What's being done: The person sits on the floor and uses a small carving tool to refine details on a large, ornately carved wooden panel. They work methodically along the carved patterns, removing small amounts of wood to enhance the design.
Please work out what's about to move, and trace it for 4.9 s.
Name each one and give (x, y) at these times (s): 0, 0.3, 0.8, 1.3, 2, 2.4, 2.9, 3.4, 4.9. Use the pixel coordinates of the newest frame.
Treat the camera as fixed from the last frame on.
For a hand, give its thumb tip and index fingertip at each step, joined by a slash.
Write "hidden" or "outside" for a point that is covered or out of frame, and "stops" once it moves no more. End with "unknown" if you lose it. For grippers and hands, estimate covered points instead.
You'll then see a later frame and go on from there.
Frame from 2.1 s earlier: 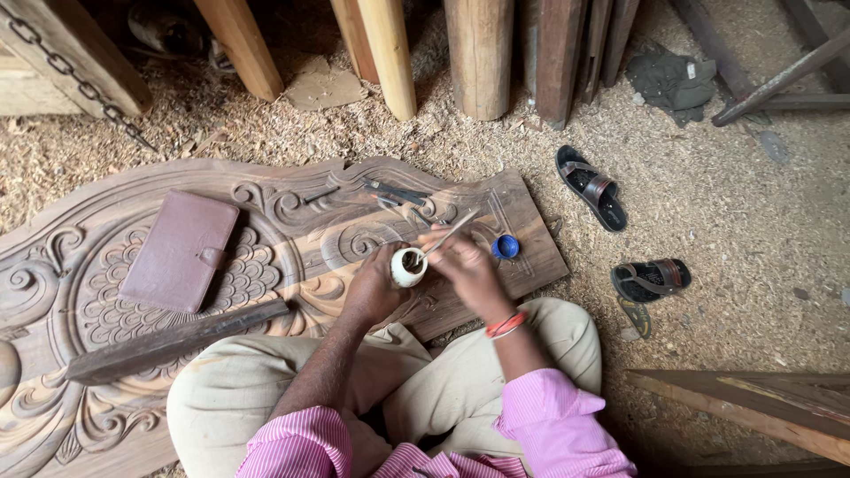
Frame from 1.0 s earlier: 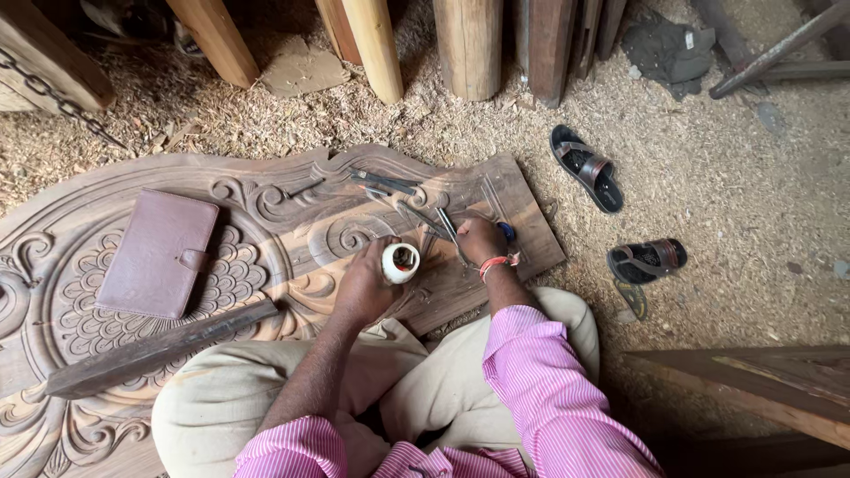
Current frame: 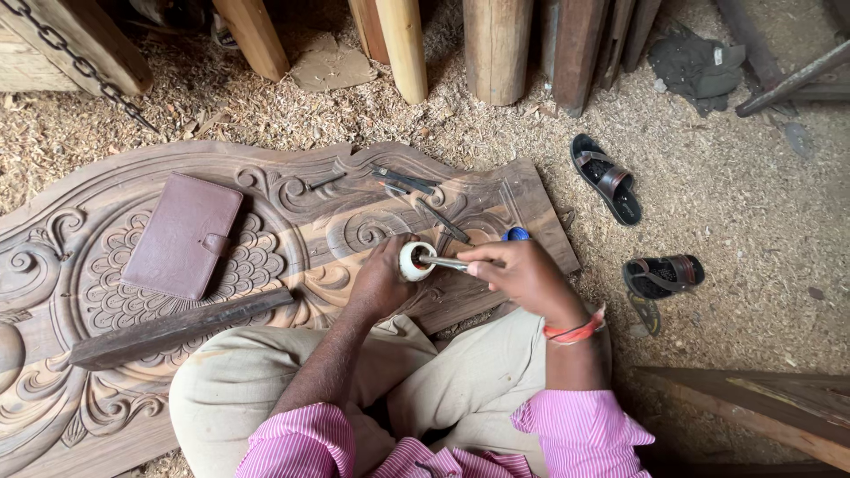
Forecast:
blue bottle cap: (517, 235) (517, 235) (517, 235) (517, 235) (517, 235) (517, 235) (503, 243) (493, 249) (413, 262)
slim steel chisel: (445, 263) (430, 271) hidden hidden hidden hidden hidden hidden hidden
small dark carving tool: (442, 220) (442, 220) (442, 220) (438, 205) (457, 244) (449, 213) hidden hidden hidden
right hand: (469, 269)/(458, 256) (453, 269)/(441, 272) (458, 219)/(459, 208) (456, 214)/(455, 210) (459, 238)/(460, 233) (458, 225)/(456, 223) (485, 213)/(496, 196) (480, 257)/(504, 244) (395, 265)/(397, 227)

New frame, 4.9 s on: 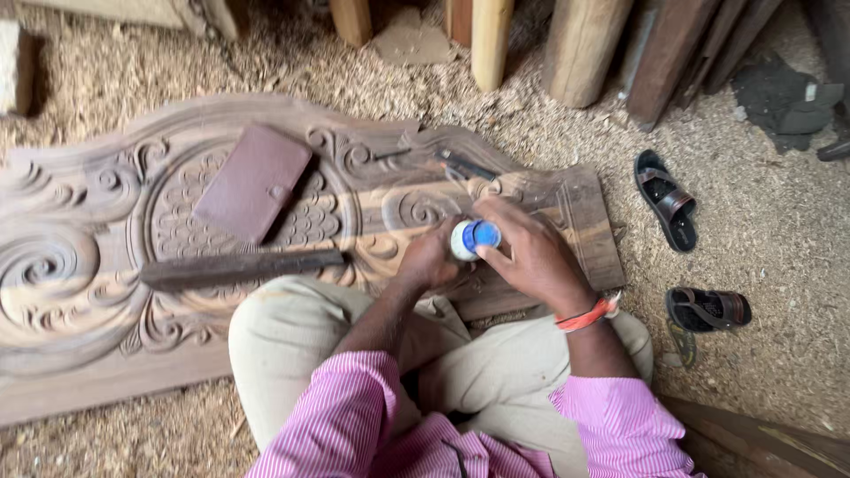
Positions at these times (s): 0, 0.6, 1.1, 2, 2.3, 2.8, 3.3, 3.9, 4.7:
white plastic bottle: (464, 242) (465, 244) (460, 242) (268, 154) (151, 184) (153, 142) (193, 156) stops
blue bottle cap: (482, 236) (478, 239) (471, 232) (251, 142) (115, 177) (136, 129) (161, 129) stops
left hand: (474, 267)/(465, 218) (479, 266)/(463, 221) (464, 269)/(459, 216) (305, 168)/(268, 137) (180, 181)/(130, 163) (179, 137)/(122, 119) (280, 224)/(253, 210) (376, 271)/(365, 255) (413, 295)/(401, 283)
right hand: (473, 234)/(478, 197) (480, 239)/(492, 215) (471, 248)/(465, 208) (484, 206)/(481, 184) (452, 187)/(446, 168) (464, 201)/(462, 189) (455, 248)/(452, 243) (455, 256)/(449, 251) (442, 240)/(434, 252)

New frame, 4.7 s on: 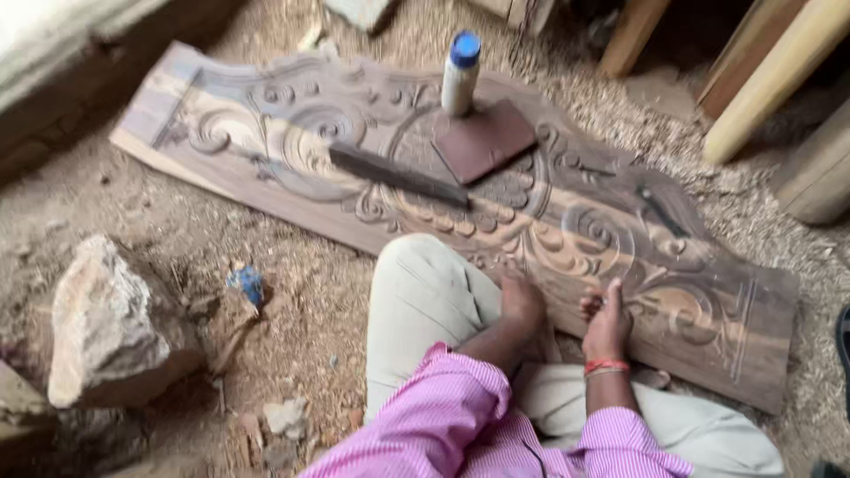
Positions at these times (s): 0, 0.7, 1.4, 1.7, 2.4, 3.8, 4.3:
long dark wooden mallet stick: (398, 175) (420, 162) (395, 93) (394, 66) (394, 66) hidden hidden
small dark carving tool: hidden (608, 297) (610, 295) (609, 290) (591, 274) (565, 264) (555, 252)
left hand: (555, 295)/(551, 278) (443, 172)/(450, 168) (413, 115)/(416, 108) (431, 101)/(430, 73) (538, 332)/(528, 301) (545, 347)/(539, 316) (545, 347)/(537, 314)
right hand: (618, 271)/(599, 276) (595, 286)/(597, 285) (595, 280)/(598, 280) (594, 277)/(597, 276) (574, 269)/(577, 268) (552, 261)/(556, 256) (545, 249)/(548, 246)

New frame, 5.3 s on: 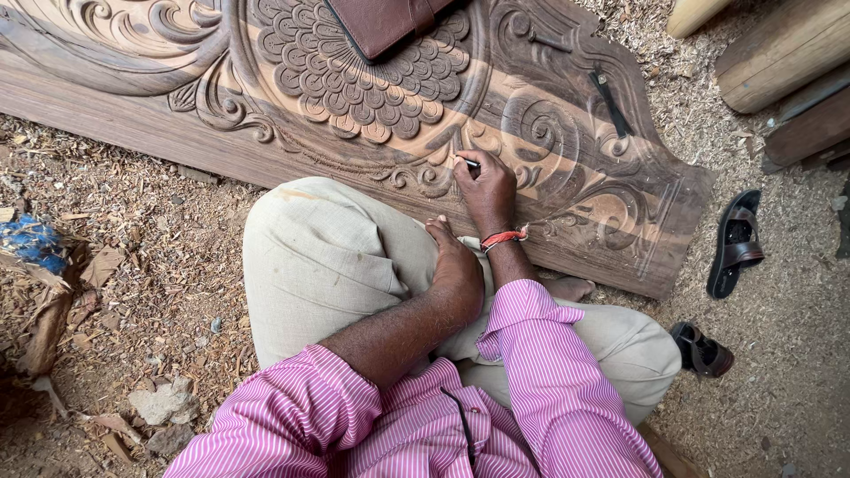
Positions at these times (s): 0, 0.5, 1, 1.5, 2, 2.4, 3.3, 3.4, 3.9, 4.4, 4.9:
small dark carving tool: (467, 162) (464, 169) (454, 178) (483, 176) (462, 184) (457, 178) (450, 169) (451, 169) (449, 172) (464, 169) (469, 179)
left hand: (468, 286)/(458, 251) (467, 284)/(457, 251) (471, 283)/(461, 251) (460, 256)/(443, 219) (437, 231)/(422, 205) (453, 245)/(443, 224) (447, 231)/(434, 216) (446, 231)/(433, 216) (448, 236)/(433, 214) (310, 164)/(316, 125) (294, 129)/(312, 101)
right hand: (458, 162)/(463, 155) (455, 169)/(460, 164) (445, 179)/(449, 173) (472, 178)/(470, 170) (454, 178)/(456, 171) (449, 174)/(453, 167) (441, 168)/(443, 162) (441, 167)/(442, 161) (441, 171)/(441, 163) (452, 169)/(456, 162) (460, 177)/(460, 170)

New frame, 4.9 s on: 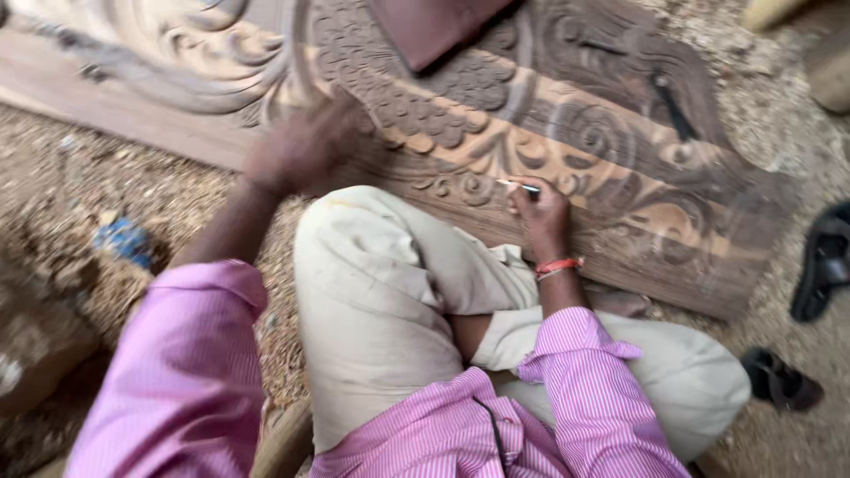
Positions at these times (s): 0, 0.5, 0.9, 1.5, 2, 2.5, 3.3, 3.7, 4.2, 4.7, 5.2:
small dark carving tool: (523, 187) (528, 181) (520, 175) (510, 179) (513, 176) (523, 172) (513, 166) (511, 166) (508, 170) (501, 176) (500, 174)
left hand: (355, 142)/(372, 115) (499, 183)/(491, 170) (525, 262)/(507, 218) (524, 260)/(512, 214) (521, 265)/(509, 213) (523, 267)/(511, 217) (518, 261)/(507, 213) (521, 262)/(509, 215) (515, 260)/(508, 215) (515, 261)/(507, 222) (522, 266)/(509, 221)
right hand: (514, 185)/(513, 179) (523, 183)/(524, 171) (515, 178)/(515, 167) (505, 183)/(504, 177) (506, 178)/(503, 170) (514, 173)/(513, 163) (508, 168)/(509, 158) (503, 166)/(506, 159) (501, 170)/(503, 165) (495, 176)/(495, 171) (492, 175)/(489, 168)

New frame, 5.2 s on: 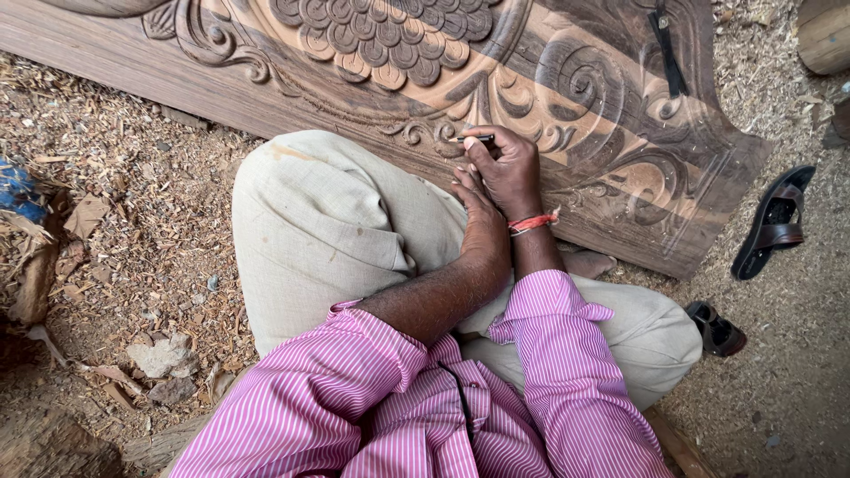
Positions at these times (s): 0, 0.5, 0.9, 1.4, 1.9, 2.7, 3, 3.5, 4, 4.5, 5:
small dark carving tool: (478, 138) (439, 139) (443, 137) (457, 127) (451, 123) (451, 126) (456, 130) (448, 120) (438, 120) (415, 118) (415, 114)
left hand: (494, 241)/(483, 191) (501, 258)/(490, 208) (493, 251)/(483, 198) (497, 245)/(484, 188) (489, 245)/(481, 193) (480, 244)/(482, 195) (490, 247)/(483, 195) (477, 235)/(474, 182) (485, 250)/(480, 193) (482, 243)/(479, 191) (518, 263)/(519, 226)
right hand: (469, 139)/(465, 131) (437, 147)/(430, 130) (440, 147)/(436, 130) (449, 130)/(449, 118) (442, 129)/(439, 116) (444, 131)/(441, 119) (450, 134)/(447, 124) (441, 126)/(438, 114) (431, 125)/(428, 113) (406, 127)/(402, 113) (390, 145)/(381, 125)

